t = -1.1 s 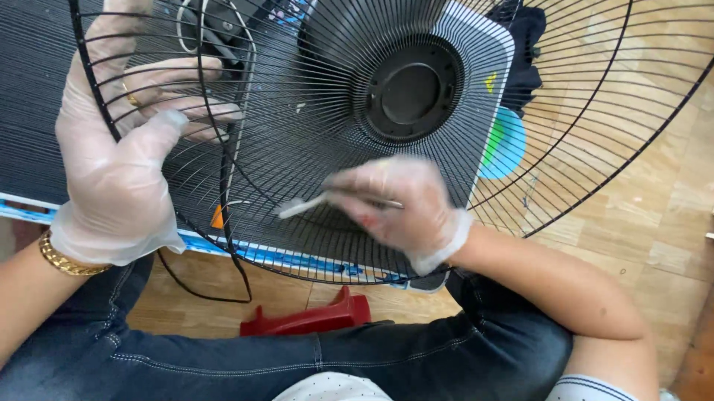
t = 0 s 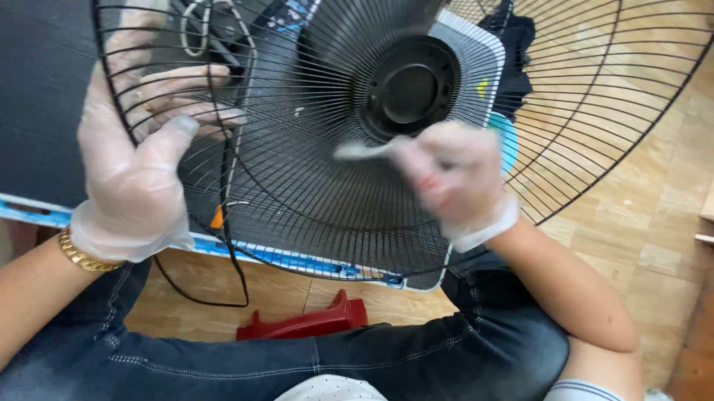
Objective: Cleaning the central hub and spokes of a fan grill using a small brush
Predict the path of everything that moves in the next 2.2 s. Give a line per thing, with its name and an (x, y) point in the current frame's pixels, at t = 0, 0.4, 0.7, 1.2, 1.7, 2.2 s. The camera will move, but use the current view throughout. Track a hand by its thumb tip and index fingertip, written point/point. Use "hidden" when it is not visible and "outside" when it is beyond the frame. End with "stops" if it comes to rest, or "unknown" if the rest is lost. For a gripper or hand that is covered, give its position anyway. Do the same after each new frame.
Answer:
white toothbrush: (393, 150) (368, 171) (405, 125) (414, 135) (401, 142) (394, 154)
left hand: (196, 108)/(156, 30) (197, 101)/(163, 13) (195, 104)/(163, 19) (195, 108)/(166, 28) (196, 110)/(170, 26) (198, 107)/(176, 19)
right hand: (392, 144)/(423, 176) (374, 177)/(391, 196) (396, 118)/(417, 146) (399, 124)/(423, 159) (391, 132)/(424, 164) (395, 163)/(381, 147)

